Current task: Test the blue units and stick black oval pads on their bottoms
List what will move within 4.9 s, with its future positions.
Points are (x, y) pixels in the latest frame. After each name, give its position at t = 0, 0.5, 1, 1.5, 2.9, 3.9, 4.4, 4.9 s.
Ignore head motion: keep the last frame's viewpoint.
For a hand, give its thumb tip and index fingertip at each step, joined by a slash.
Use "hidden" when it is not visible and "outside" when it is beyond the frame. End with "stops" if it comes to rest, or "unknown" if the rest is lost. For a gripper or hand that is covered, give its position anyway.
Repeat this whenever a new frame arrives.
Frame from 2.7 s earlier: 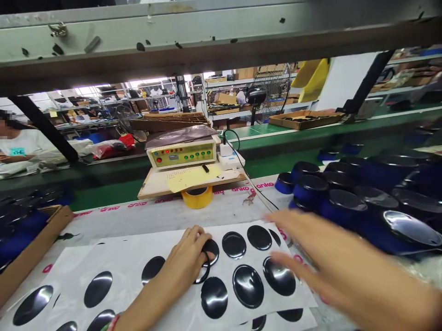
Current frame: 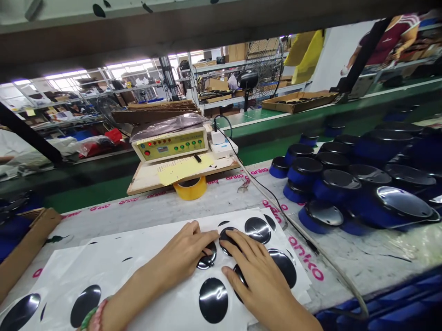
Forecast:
black ring-shaped pad offcuts: (207, 257) (203, 262) (208, 310) (247, 291) (240, 290) (234, 248) (230, 252) (175, 266)
white sheet of black oval pads: (166, 280) (166, 280) (166, 280) (166, 280) (166, 280) (166, 280) (166, 280) (181, 265)
left hand: (201, 245)/(219, 238) (200, 256)/(204, 256) (197, 288)/(217, 267) (232, 278)/(252, 267) (224, 287)/(241, 301) (227, 235)/(238, 241) (223, 239)/(234, 249) (178, 248)/(174, 248)
right hand: (228, 266)/(219, 243) (228, 266)/(219, 243) (246, 258)/(236, 239) (268, 274)/(244, 239) (270, 278)/(241, 243) (265, 286)/(237, 251) (269, 286)/(239, 245) (261, 275)/(241, 233)

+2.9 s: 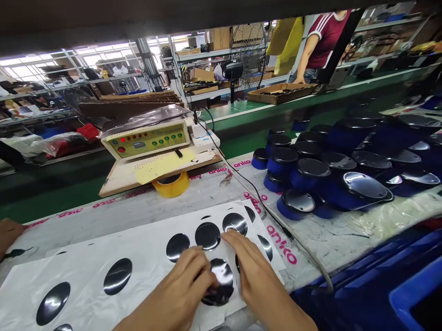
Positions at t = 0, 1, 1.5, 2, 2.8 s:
black ring-shaped pad offcuts: (217, 283) (214, 242) (210, 247) (139, 272) (204, 270)
white sheet of black oval pads: (142, 280) (142, 280) (142, 280) (159, 266) (149, 266)
left hand: (202, 283)/(218, 294) (207, 230)/(218, 235) (204, 235)/(213, 243) (145, 252)/(137, 254) (205, 259)/(209, 257)
right hand: (248, 268)/(221, 236) (244, 275)/(218, 244) (248, 274)/(221, 238) (240, 264)/(221, 227) (249, 258)/(223, 257)

